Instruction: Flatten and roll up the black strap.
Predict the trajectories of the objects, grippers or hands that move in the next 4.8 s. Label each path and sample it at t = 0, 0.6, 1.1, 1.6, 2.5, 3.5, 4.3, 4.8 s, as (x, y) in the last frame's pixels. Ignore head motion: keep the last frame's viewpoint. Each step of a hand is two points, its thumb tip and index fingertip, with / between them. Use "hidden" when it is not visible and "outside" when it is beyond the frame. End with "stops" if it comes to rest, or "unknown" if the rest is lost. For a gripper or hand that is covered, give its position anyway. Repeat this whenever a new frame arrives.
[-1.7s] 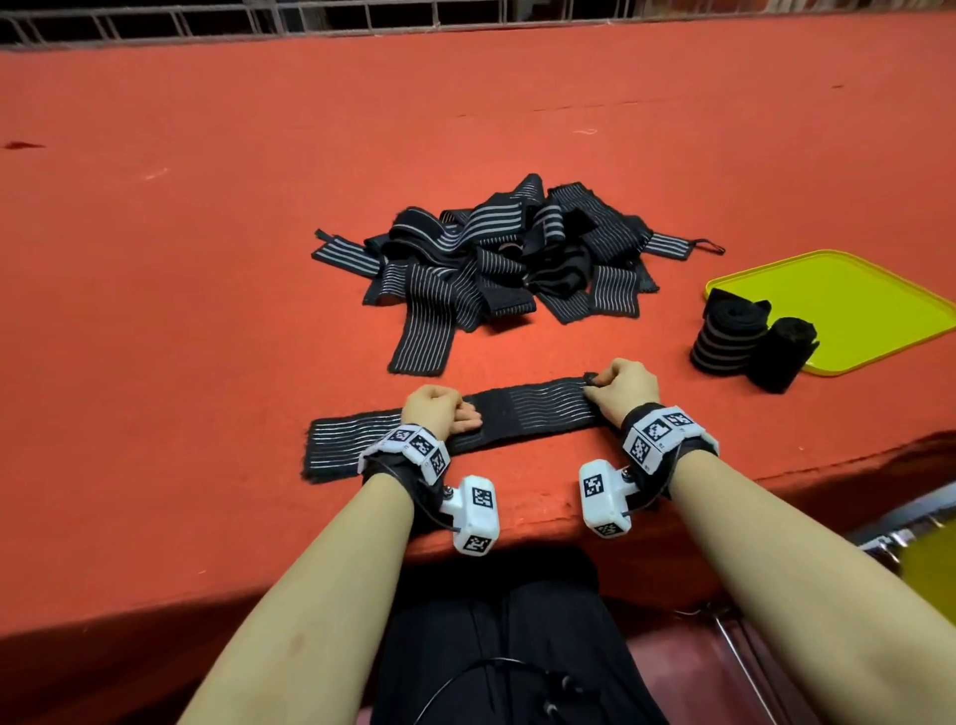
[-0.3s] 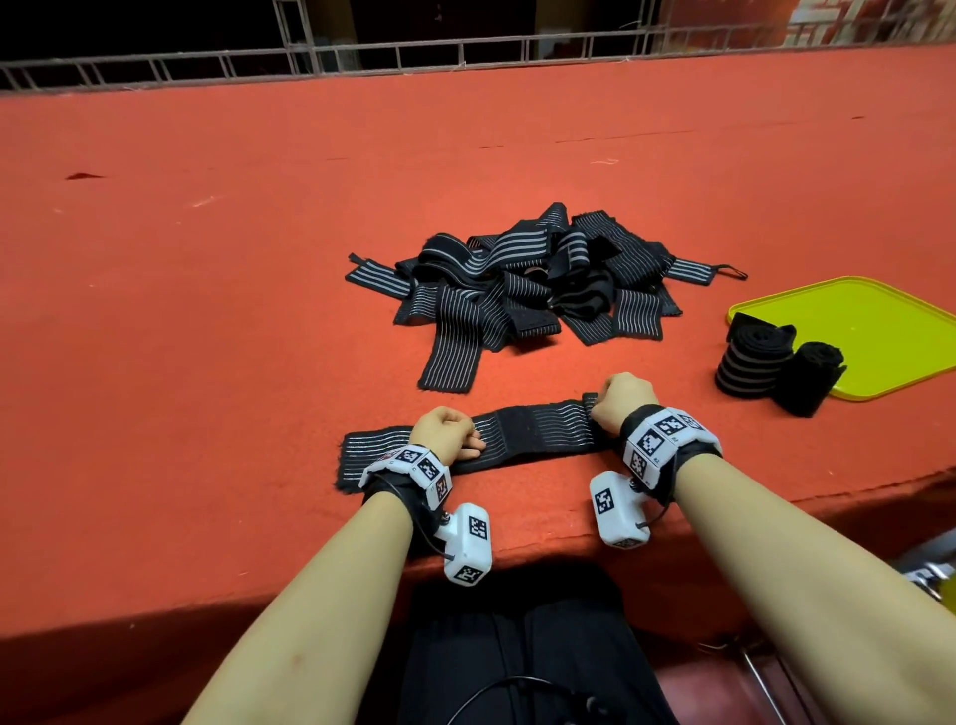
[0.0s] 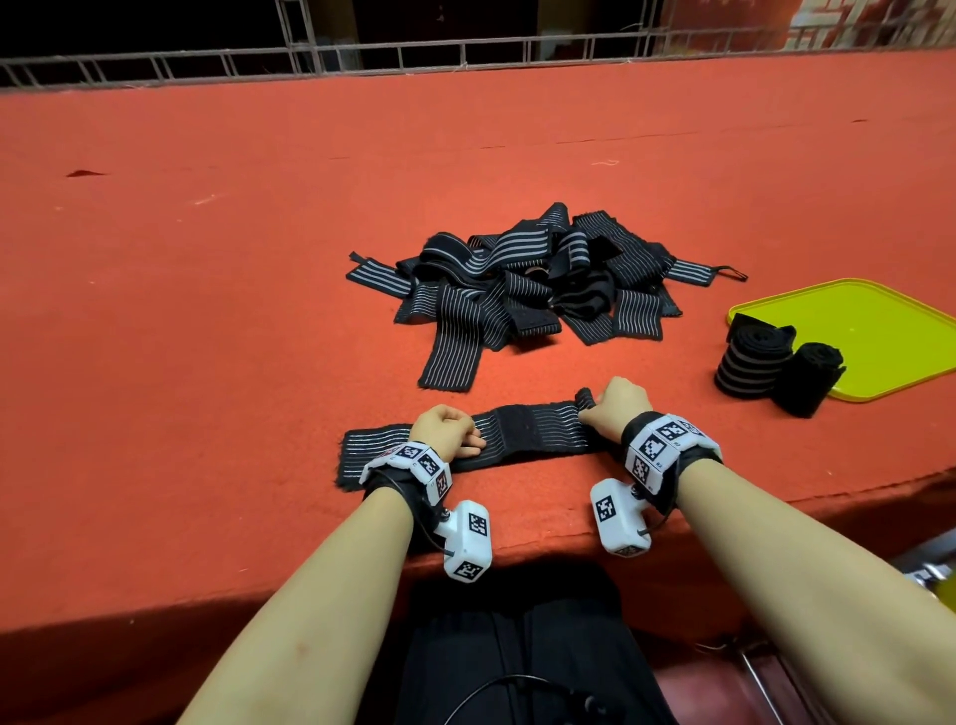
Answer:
black strap with thin stripes: (496, 433) (490, 434) (500, 434) (567, 425) (546, 432) (459, 442) (474, 441) (527, 435)
left hand: (465, 422)/(470, 421) (474, 420)/(467, 414) (492, 425)/(467, 409) (580, 457)/(552, 408) (540, 442)/(536, 423) (389, 429)/(370, 430) (443, 406)/(450, 407) (513, 454)/(507, 434)
right hand: (582, 414)/(600, 415) (561, 422)/(573, 406) (566, 421)/(559, 396) (567, 423)/(558, 398) (559, 429)/(577, 414) (555, 426)/(569, 408) (555, 424)/(551, 415) (536, 431)/(552, 432)

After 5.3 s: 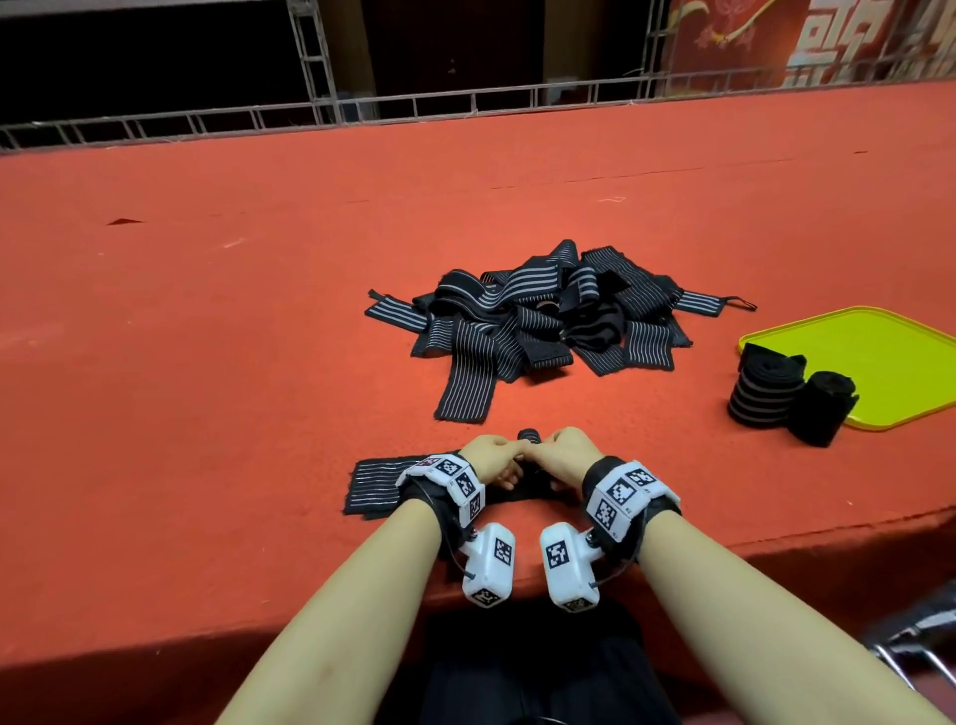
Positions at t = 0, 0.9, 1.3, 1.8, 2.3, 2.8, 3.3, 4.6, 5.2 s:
black strap with thin stripes: (529, 466) (516, 461) (513, 463) (500, 467) (482, 469) (465, 471) (451, 476) (392, 484) (353, 489)
left hand: (531, 442)/(522, 463) (508, 459)/(502, 460) (523, 462)/(497, 462) (508, 442)/(490, 458) (480, 453)/(464, 463) (473, 444)/(451, 456) (441, 458)/(429, 465) (382, 459)/(376, 466) (347, 473)/(336, 477)
right hand: (521, 449)/(541, 462) (510, 469)/(538, 456) (512, 472)/(526, 459) (498, 467)/(515, 454) (485, 466)/(502, 458) (472, 468)/(481, 455) (446, 469)/(467, 456) (385, 478)/(412, 460) (342, 487)/(372, 483)

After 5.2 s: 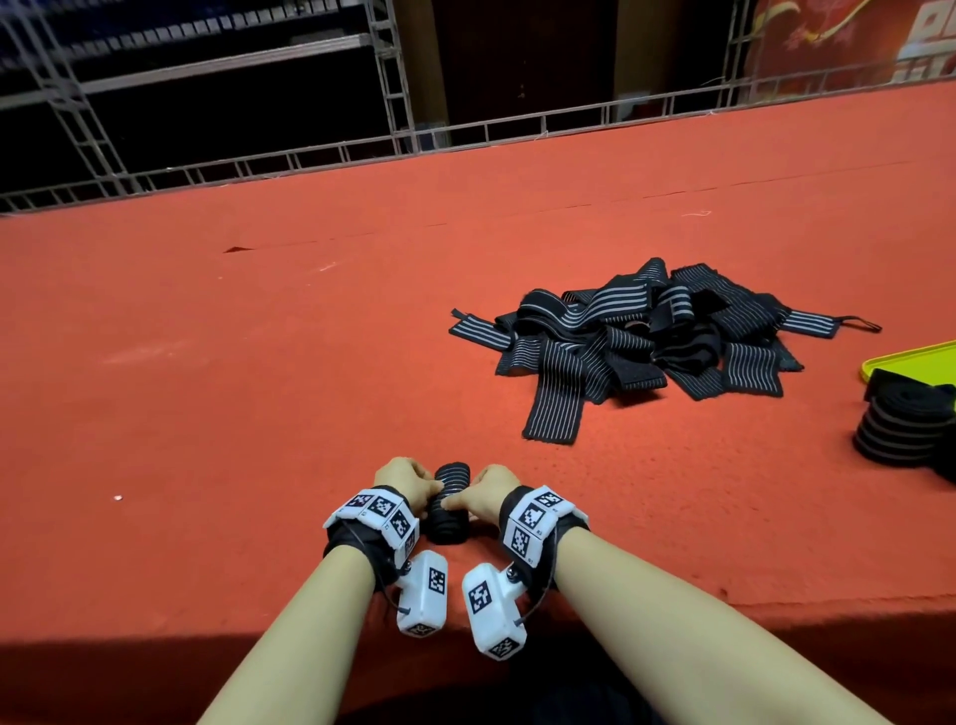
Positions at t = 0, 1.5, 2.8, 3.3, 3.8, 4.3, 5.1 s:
black strap with thin stripes: (448, 502) (694, 411) (908, 448) (927, 447) (918, 459) stops
black strap with thin stripes: (635, 372) (635, 372) (635, 372) (635, 372) (635, 372) (635, 372) (616, 390)
left hand: (440, 486)/(432, 489) (729, 404)/(700, 399) outside/(912, 431) (918, 440)/(874, 441) (662, 410)/(666, 416) (592, 415)/(598, 417) (597, 388)/(598, 414)
right hand: (438, 500)/(466, 498) (676, 438)/(693, 413) (883, 468)/(936, 468) (887, 460)/(923, 484) (717, 420)/(728, 431) (625, 377)/(644, 381) (632, 402)/(629, 409)

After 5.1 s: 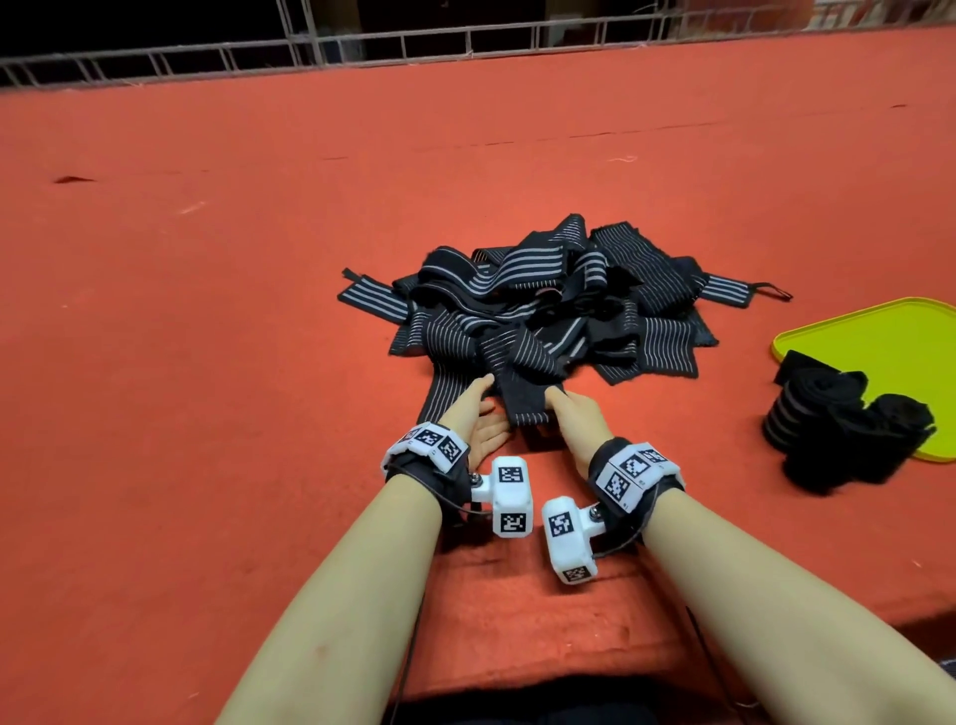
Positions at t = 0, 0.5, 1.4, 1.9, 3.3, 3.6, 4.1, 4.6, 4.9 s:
black strap with thin stripes: (521, 381) (523, 391) (416, 383) (470, 406) (488, 460) (487, 469) (484, 503) (481, 493) (482, 480)
black strap with wide grey stripes: hidden (569, 344) (542, 363) (550, 389) stops
left hand: (499, 379)/(503, 404) (533, 376)/(513, 384) (401, 385)/(405, 397) (451, 419)/(444, 409) (381, 462)/(374, 431) (366, 459)/(350, 465) (327, 500)/(310, 484) (287, 523)/(285, 507) (282, 500)/(287, 485)
right hand: (539, 395)/(536, 403) (522, 417)/(527, 419) (573, 381)/(566, 388) (511, 389)/(511, 432) (552, 464)/(597, 472) (563, 461)/(608, 464) (618, 482)/(620, 475) (635, 458)/(639, 460) (639, 435)/(642, 432)

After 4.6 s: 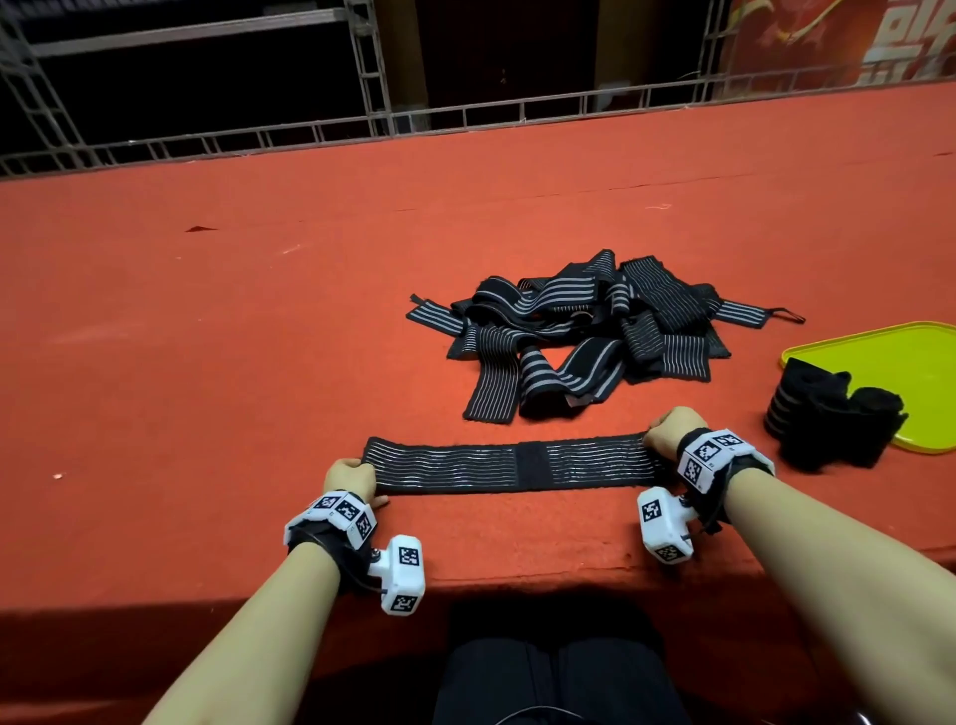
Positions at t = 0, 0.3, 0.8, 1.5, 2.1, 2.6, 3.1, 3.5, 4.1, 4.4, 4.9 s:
black strap with thin stripes: (496, 374) (496, 374) (496, 374) (496, 374) (486, 359) (443, 368) (445, 390) (413, 380) (505, 407) (537, 422) (539, 405)
left hand: (367, 471)/(364, 462) (365, 451)/(368, 443) (384, 458)/(391, 452) (468, 415)/(470, 417) (464, 373)/(466, 373) (416, 372)/(422, 355) (387, 392)/(392, 380) (339, 391)/(345, 373) (381, 405)/(382, 398) (408, 415)/(405, 411) (377, 422)/(399, 406)
right hand: (647, 440)/(652, 444) (650, 420)/(652, 416) (670, 445)/(677, 433) (601, 417)/(598, 420) (605, 408)/(607, 424) (473, 376)/(454, 413) (490, 367)/(477, 380) (461, 359)/(449, 349) (648, 379)/(651, 375) (687, 399)/(686, 397) (697, 395)/(696, 394)

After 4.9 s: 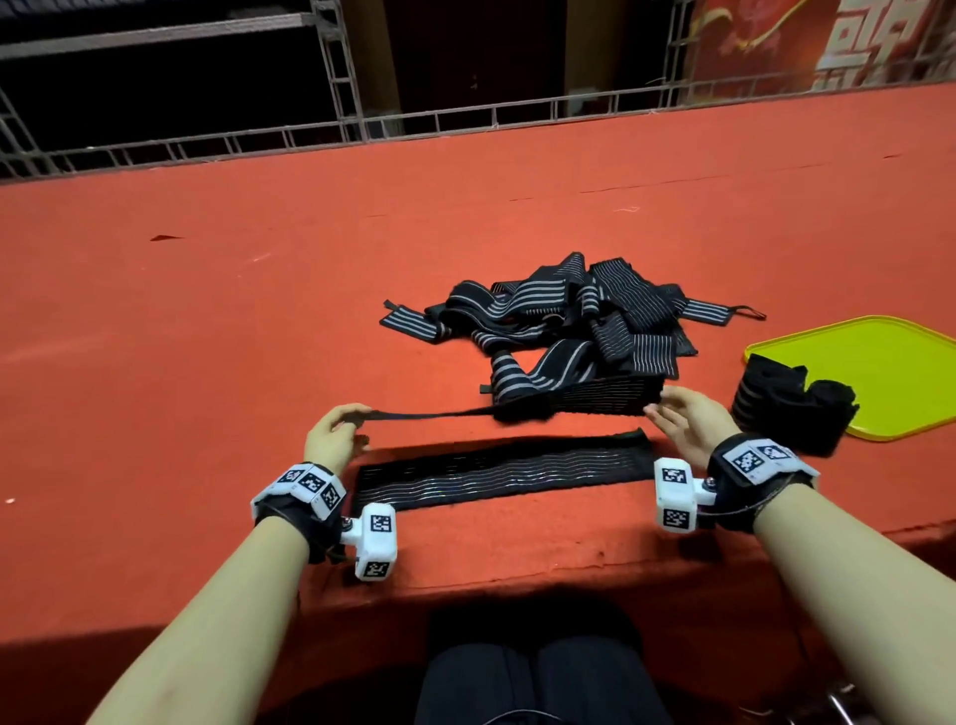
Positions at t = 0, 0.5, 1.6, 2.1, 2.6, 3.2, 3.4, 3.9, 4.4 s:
black strap with thin stripes: (511, 408) (507, 460) (500, 468) (500, 468) (501, 467) (504, 466) (504, 467) (504, 467) (478, 469)
left hand: (349, 431)/(371, 414) (369, 462)/(364, 451) (349, 473)/(352, 478) (354, 490)/(349, 498) (476, 446)/(477, 448) (500, 463)/(508, 482) (500, 462)/(506, 478) (499, 461)/(506, 477) (541, 454)/(556, 447)
right hand: (664, 393)/(662, 391) (638, 439)/(646, 435) (654, 445)/(653, 453) (657, 450)/(658, 459) (639, 437)/(640, 437) (614, 445)/(631, 449) (602, 448)/(616, 446) (586, 452)/(599, 449) (584, 456)/(593, 444)

